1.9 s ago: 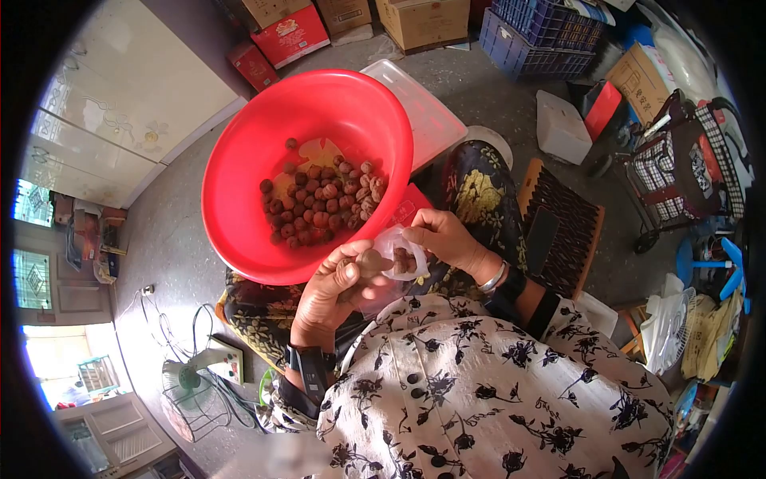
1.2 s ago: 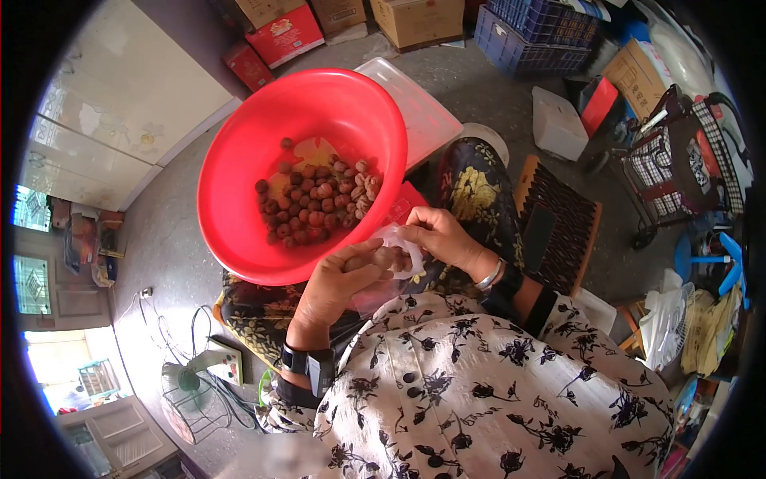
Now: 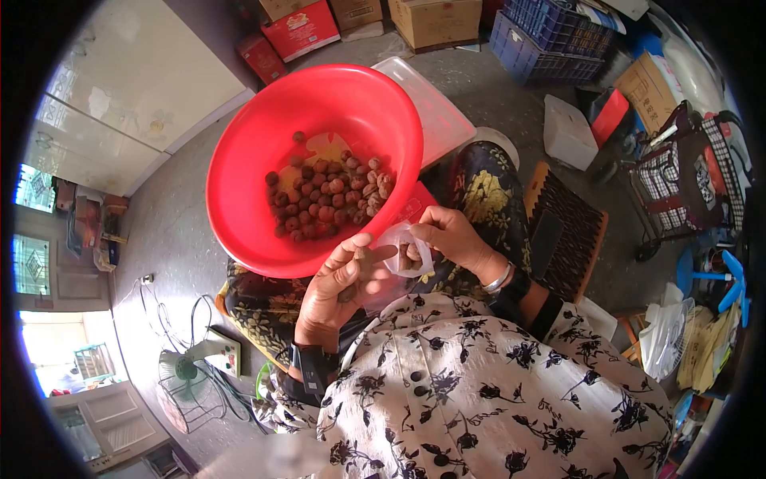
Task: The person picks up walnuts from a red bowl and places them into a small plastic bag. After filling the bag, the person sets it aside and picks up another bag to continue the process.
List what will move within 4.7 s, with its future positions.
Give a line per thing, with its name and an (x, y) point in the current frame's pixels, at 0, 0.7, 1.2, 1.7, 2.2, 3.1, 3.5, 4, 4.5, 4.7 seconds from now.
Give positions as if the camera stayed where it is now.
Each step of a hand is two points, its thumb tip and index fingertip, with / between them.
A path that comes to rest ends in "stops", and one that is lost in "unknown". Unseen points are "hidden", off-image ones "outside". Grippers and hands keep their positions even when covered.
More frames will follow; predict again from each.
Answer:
handful of walnuts: (357, 271) (362, 269) (382, 259) (369, 264) (368, 256) (392, 252) hidden hidden hidden hidden
left hand: (352, 266)/(366, 233) (365, 268)/(373, 241) (385, 248)/(390, 244) (343, 236)/(377, 243) (363, 271)/(374, 235) (384, 263)/(392, 238) (345, 244)/(355, 230) (337, 224)/(343, 207) (345, 240)/(346, 230) (340, 216)/(345, 210)

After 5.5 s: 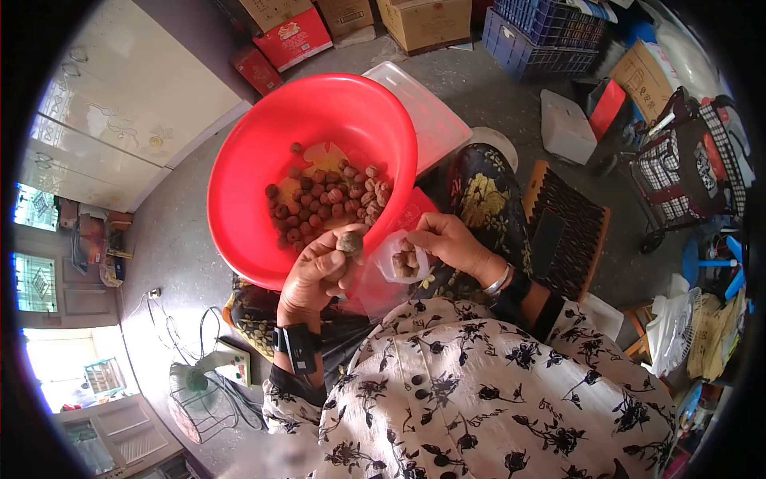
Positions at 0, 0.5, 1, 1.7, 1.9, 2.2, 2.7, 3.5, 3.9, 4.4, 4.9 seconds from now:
handful of walnuts: (346, 249) (391, 260) (374, 259) (402, 255) hidden hidden hidden hidden hidden hidden hidden
handful of walnuts: hidden hidden hidden hidden hidden hidden hidden hidden hidden (329, 238) (305, 237)
left hand: (338, 254)/(359, 229) (395, 270)/(393, 245) (372, 263)/(387, 231) (391, 279)/(396, 269) (386, 283)/(382, 296) (389, 267)/(391, 285) (391, 268)/(392, 281) (306, 249)/(305, 226) (313, 250)/(309, 223) (327, 260)/(332, 250) (311, 212)/(321, 206)
right hand: (409, 236)/(418, 243) (409, 235)/(419, 243) (409, 236)/(418, 243) (410, 236)/(416, 244) (410, 238)/(417, 244) (411, 242)/(420, 247) (418, 250)/(427, 260) stops

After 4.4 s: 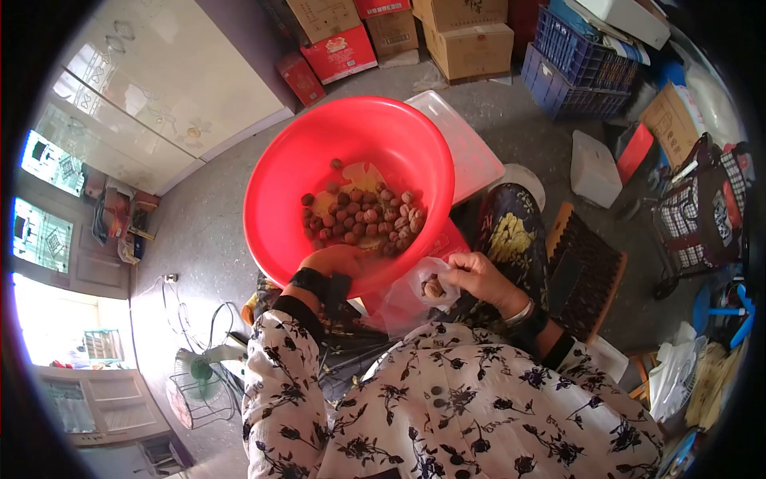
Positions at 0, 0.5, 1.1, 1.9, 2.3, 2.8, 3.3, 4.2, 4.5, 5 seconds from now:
small clear plastic bag: (421, 291) (424, 291) (428, 291) (439, 286) (438, 286) stops
handful of walnuts: (363, 255) (347, 251) (370, 267) (400, 277) (398, 278) (390, 289) (392, 291) (395, 289) (388, 289) (390, 294)
left hand: (359, 274)/(364, 266) (356, 229)/(365, 224) (369, 260)/(381, 252) (412, 275)/(419, 269) (397, 281)/(412, 261) (382, 265)/(405, 273) (381, 263)/(407, 278) (390, 260)/(416, 255) (372, 264)/(407, 266) (390, 283)/(405, 273)

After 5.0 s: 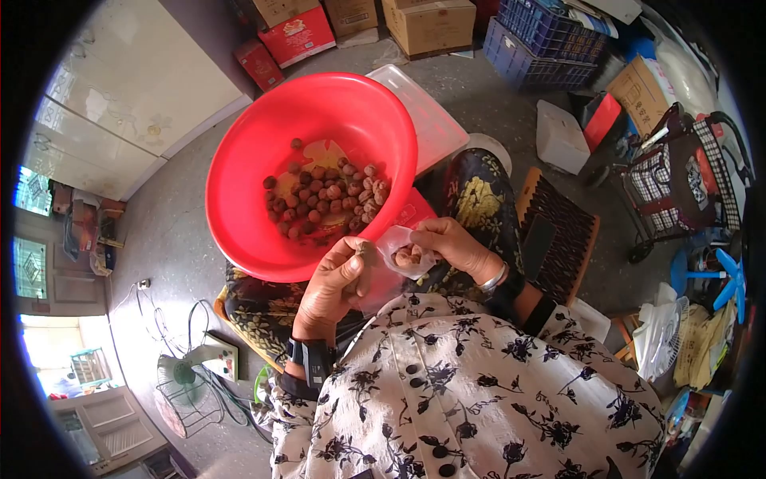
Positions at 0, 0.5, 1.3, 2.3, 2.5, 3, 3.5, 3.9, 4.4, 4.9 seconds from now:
handful of walnuts: (354, 268) (385, 251) (373, 255) hidden hidden hidden hidden hidden hidden hidden
handful of walnuts: hidden hidden hidden hidden hidden hidden hidden (321, 230) (305, 219) (317, 238)
left hand: (352, 257)/(368, 245) (395, 248)/(390, 242) (364, 256)/(378, 233) (384, 255)/(389, 237) (330, 218)/(333, 205) (325, 234)/(319, 198) (327, 245)/(322, 219) (325, 246)/(323, 237) (304, 195)/(323, 194) (297, 215)/(328, 200)
right hand: (412, 235)/(422, 251) (412, 237)/(411, 248) (412, 237)/(417, 252) (411, 239)/(411, 252) (411, 238)/(413, 253) (408, 242)/(410, 256) (407, 244)/(408, 256) (406, 244)/(406, 256) (406, 244)/(406, 256) (409, 240)/(412, 252)

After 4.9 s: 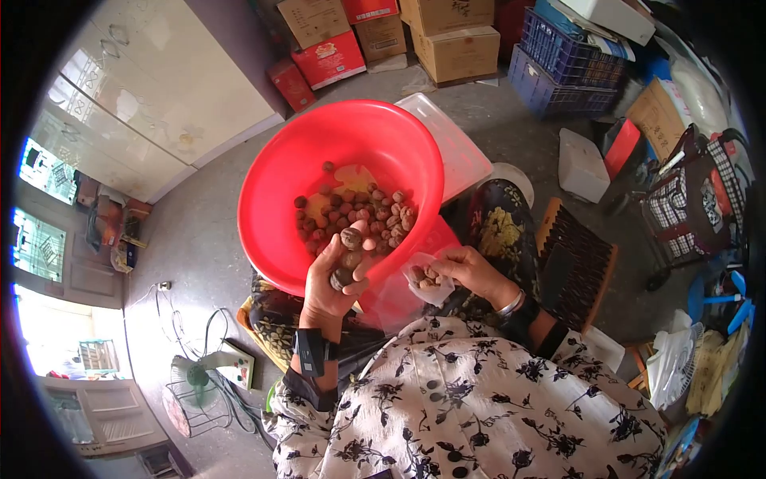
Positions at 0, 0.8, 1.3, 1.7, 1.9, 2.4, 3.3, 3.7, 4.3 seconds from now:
handful of walnuts: (348, 257) (391, 275) (392, 278) (382, 284) (381, 285) (406, 279) (397, 273) (400, 270) hidden
left hand: (332, 235)/(361, 223) (409, 277)/(406, 268) (406, 270)/(413, 256) (375, 268)/(399, 255) (373, 266)/(400, 255) (419, 268)/(417, 271) (384, 261)/(407, 254) (393, 274)/(404, 256) (406, 278)/(406, 256)

